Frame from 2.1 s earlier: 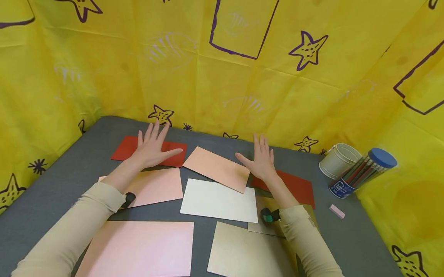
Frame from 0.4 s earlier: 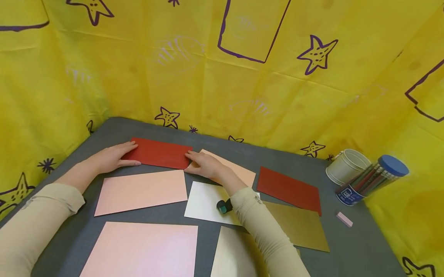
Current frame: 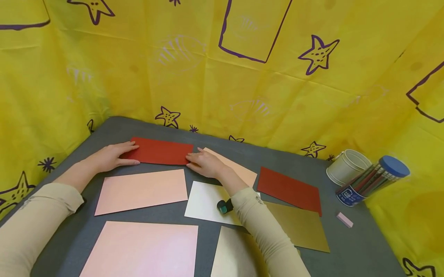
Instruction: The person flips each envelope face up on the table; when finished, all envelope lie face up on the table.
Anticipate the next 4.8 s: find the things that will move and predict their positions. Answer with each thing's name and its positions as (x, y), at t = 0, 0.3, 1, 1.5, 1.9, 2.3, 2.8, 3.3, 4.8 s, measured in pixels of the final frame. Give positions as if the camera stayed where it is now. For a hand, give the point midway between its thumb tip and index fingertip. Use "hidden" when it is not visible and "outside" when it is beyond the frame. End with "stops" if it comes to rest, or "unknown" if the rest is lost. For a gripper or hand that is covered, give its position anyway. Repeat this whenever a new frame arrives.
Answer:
red envelope: (158, 152) (158, 151) (153, 144) (155, 143) (154, 140) (154, 143) stops
left hand: (134, 155) (133, 156) (122, 142) (120, 145) (116, 141) (116, 142) (118, 143) (119, 145) (197, 170)
right hand: (182, 162) (183, 161) (183, 147) (181, 153) (179, 153) (179, 154) (179, 155) (180, 155) (236, 183)

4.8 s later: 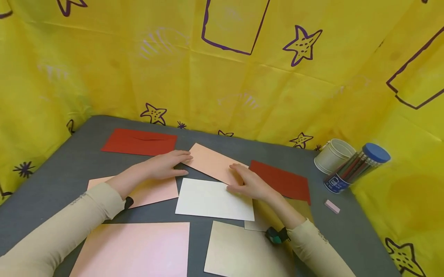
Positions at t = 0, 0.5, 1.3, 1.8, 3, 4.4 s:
peach envelope: (214, 165) (214, 164) (214, 164) (215, 164) (214, 158) (209, 150)
left hand: (186, 167) (188, 162) (189, 163) (189, 164) (185, 150) (175, 152)
right hand: (226, 178) (231, 179) (232, 181) (232, 180) (242, 161) (233, 159)

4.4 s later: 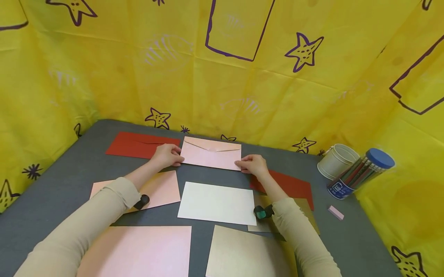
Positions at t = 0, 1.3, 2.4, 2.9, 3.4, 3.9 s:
left hand: (179, 156) (181, 157) (222, 181) (246, 186) (258, 184) (259, 185)
right hand: (235, 163) (235, 167) (263, 181) (285, 187) (290, 192) (291, 196)

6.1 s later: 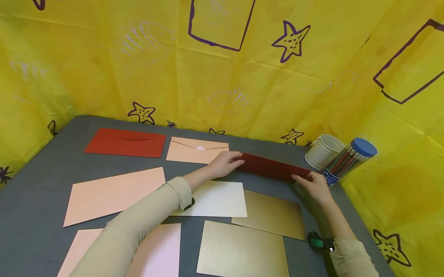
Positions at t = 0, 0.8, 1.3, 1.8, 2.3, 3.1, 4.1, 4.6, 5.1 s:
dark red envelope: (272, 168) (267, 159) (263, 157) stops
left hand: (242, 163) (235, 161) (237, 162) (240, 170) (240, 171) (196, 170) (96, 197) (83, 202) (82, 202)
right hand: (293, 177) (290, 169) (287, 165) (287, 165) (285, 165) (237, 160) (166, 186) (155, 190) (155, 188)

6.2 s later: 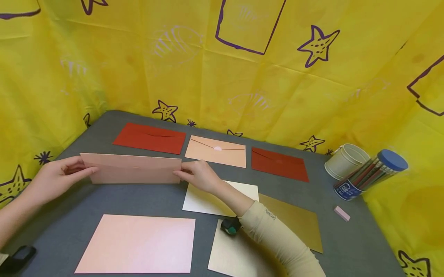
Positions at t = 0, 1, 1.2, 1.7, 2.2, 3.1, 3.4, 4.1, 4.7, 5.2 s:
left hand: (89, 171) (94, 158) (94, 160) (98, 160) (98, 160) (163, 168) (183, 184) (192, 198) (192, 201) (192, 193)
right hand: (173, 178) (167, 178) (167, 178) (167, 177) (167, 178) (205, 175) (218, 186) unknown

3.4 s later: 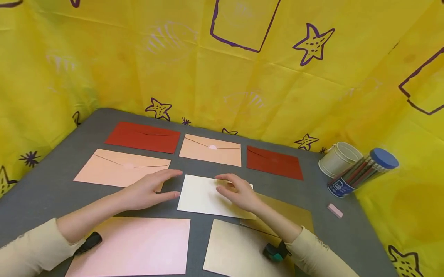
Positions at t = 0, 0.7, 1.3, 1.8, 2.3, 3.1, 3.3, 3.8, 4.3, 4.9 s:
white envelope: (216, 196) (216, 196) (216, 196) (220, 192) (220, 183) (208, 179) (207, 180) (205, 182) stops
left hand: (177, 184) (187, 198) (186, 201) (187, 193) (181, 182) (171, 168) (170, 169) (171, 173) stops

